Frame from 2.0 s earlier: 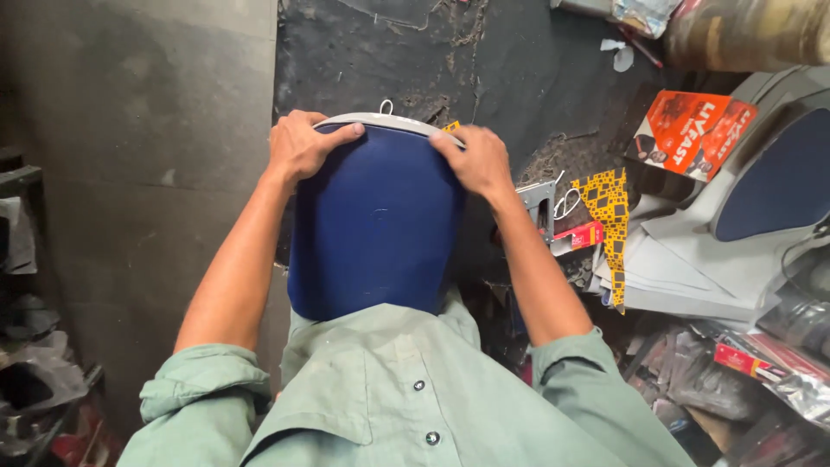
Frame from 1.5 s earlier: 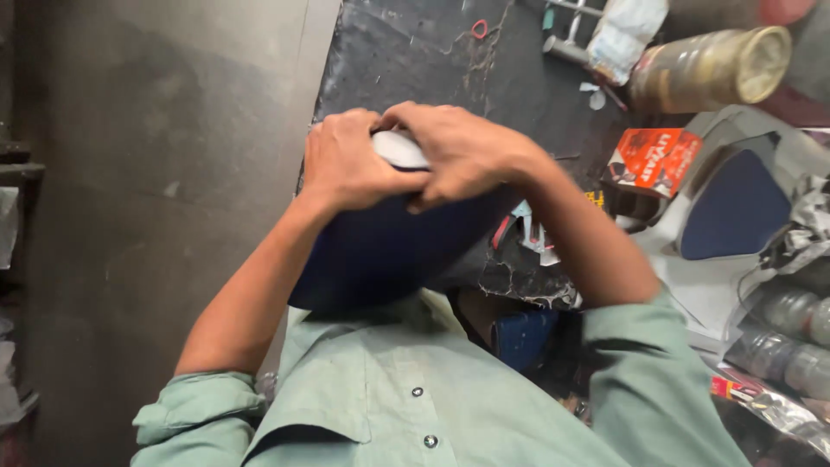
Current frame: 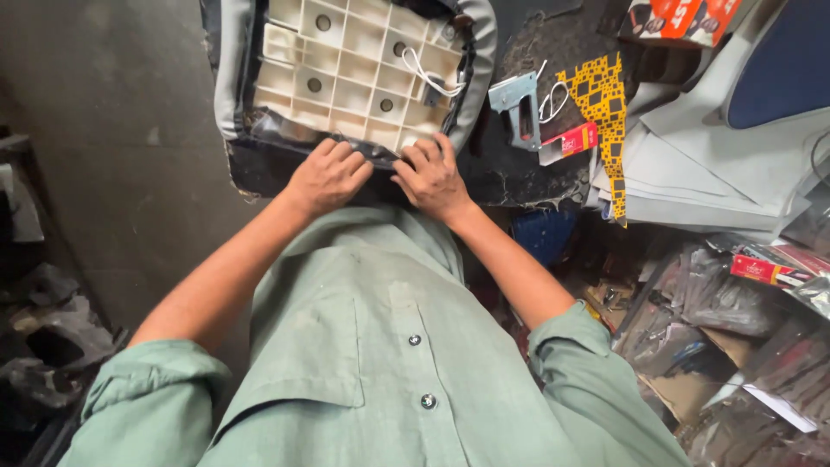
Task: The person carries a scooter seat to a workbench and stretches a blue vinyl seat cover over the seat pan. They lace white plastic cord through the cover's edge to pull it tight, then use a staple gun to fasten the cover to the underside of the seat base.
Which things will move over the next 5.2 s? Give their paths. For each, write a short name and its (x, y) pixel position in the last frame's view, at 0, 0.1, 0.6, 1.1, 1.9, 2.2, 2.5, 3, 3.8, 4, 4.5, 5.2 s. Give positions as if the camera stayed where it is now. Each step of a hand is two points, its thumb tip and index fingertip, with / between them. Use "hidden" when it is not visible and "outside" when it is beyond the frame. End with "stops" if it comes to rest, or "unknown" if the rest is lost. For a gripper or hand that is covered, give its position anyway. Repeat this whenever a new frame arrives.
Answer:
scooter seat with blue and grey vinyl cover: (353, 71) (353, 70) (355, 29) (363, 22) (355, 58) (357, 64) (353, 59) (356, 54) outside outside (348, 65) (339, 70)
left hand: (361, 174)/(366, 165) (369, 164)/(370, 153) (384, 155)/(390, 134) (391, 131)/(390, 124) (375, 161)/(356, 52) (379, 167)/(350, 54) (374, 164)/(346, 51) (374, 171)/(380, 149) (470, 44)/(467, 31) outside (379, 173)/(377, 164) (377, 175)/(353, 66)
right hand: (395, 177)/(395, 159) (391, 182)/(395, 165) (424, 151)/(431, 140) (422, 132)/(430, 121) (388, 172)/(392, 159) (498, 140)/(542, 127) (481, 136)/(496, 121) (399, 170)/(403, 148) (485, 42)/(496, 30) (503, 2)/outside (389, 172)/(394, 169) (486, 133)/(504, 129)

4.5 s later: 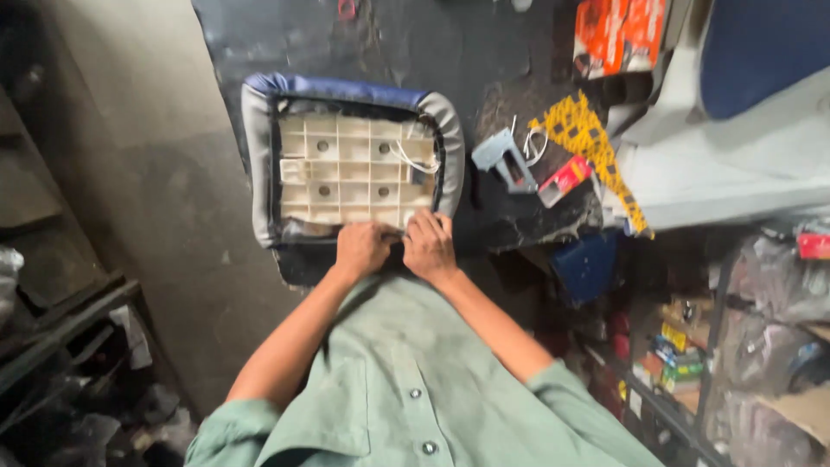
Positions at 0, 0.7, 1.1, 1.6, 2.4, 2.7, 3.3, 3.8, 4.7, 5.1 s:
scooter seat with blue and grey vinyl cover: (354, 162) (349, 167) (358, 169) (357, 170) (356, 174) (357, 162) (358, 163) (337, 136) (357, 153) (362, 160)
metal staple gun with red handle: (503, 160) (503, 160) (507, 170) (406, 258) (404, 247) (440, 282) (476, 191) (476, 191) (476, 191) (498, 194)
left hand: (397, 239)/(394, 232) (398, 241)/(359, 162) (401, 242)/(365, 161) (397, 239)/(366, 166) (383, 232)/(377, 170) (385, 226)/(368, 153) (329, 245)/(332, 227) (331, 218)/(322, 206) (340, 235)/(328, 202) (348, 239)/(292, 188)
right hand: (404, 237)/(408, 233) (483, 183)/(497, 176) (491, 196)/(518, 168) (396, 277)/(400, 281) (400, 256)/(407, 266) (447, 279)/(443, 276) (363, 244)/(362, 233) (356, 214)/(355, 205) (416, 239)/(420, 236) (477, 212)/(518, 200)

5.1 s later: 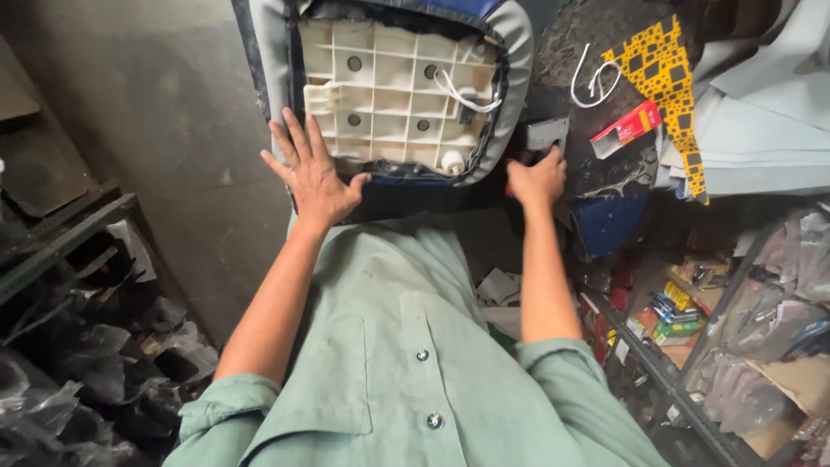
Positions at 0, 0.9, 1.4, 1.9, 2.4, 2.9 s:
scooter seat with blue and grey vinyl cover: (392, 88) (402, 100) (385, 78) (385, 76) (390, 90) (372, 84)
metal staple gun with red handle: (545, 143) (395, 189) (359, 202) (358, 190) (365, 194) (533, 181)
left hand: (369, 182)/(307, 117) (366, 183)/(337, 140) (367, 173)/(328, 111) (342, 176)/(272, 96) (342, 173)/(263, 108) (329, 174)/(255, 95)
right hand: (513, 159)/(562, 149) (399, 202)/(405, 214) (382, 226)/(381, 219) (373, 213)/(378, 213) (374, 206)/(385, 209) (517, 197)/(538, 189)

